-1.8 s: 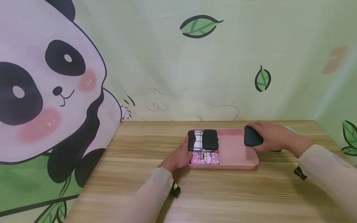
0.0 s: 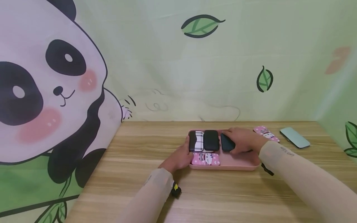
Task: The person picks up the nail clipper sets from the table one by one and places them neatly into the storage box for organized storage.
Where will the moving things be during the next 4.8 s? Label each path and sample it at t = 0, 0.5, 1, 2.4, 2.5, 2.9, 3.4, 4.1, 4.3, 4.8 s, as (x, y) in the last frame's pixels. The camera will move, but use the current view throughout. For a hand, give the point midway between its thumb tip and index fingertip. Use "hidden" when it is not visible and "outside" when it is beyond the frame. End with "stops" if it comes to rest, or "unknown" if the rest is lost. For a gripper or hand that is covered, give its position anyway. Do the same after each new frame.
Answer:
right hand: (219, 140) (218, 142) (218, 143) (227, 137) (229, 136) (241, 131) (258, 134) (272, 134) (275, 134) (279, 135)

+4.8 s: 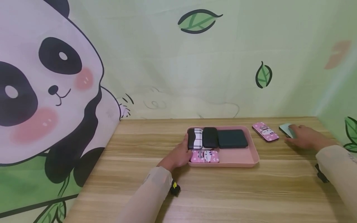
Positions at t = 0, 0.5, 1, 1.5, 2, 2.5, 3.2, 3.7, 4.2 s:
light mint nail clipper case: (290, 131) (290, 131) (290, 131) (290, 128) (284, 122) (266, 124) (238, 144) (234, 152) (233, 155)
right hand: (278, 131) (281, 132) (284, 132) (284, 128) (276, 124) (259, 125) (233, 144) (230, 151) (229, 153)

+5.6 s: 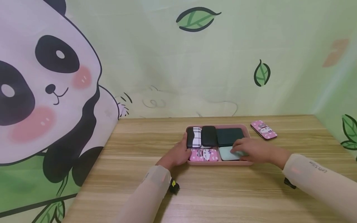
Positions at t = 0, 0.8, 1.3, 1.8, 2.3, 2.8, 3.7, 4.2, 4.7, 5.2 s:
pink cartoon nail clipper case: (264, 129) (262, 129) (262, 129) (262, 129) (263, 130) (263, 127) (259, 118) (250, 121) (243, 127) (236, 132)
right hand: (229, 154) (252, 129) (254, 128) (252, 130) (254, 131) (255, 128) (251, 121) (244, 124) (237, 129) (231, 133)

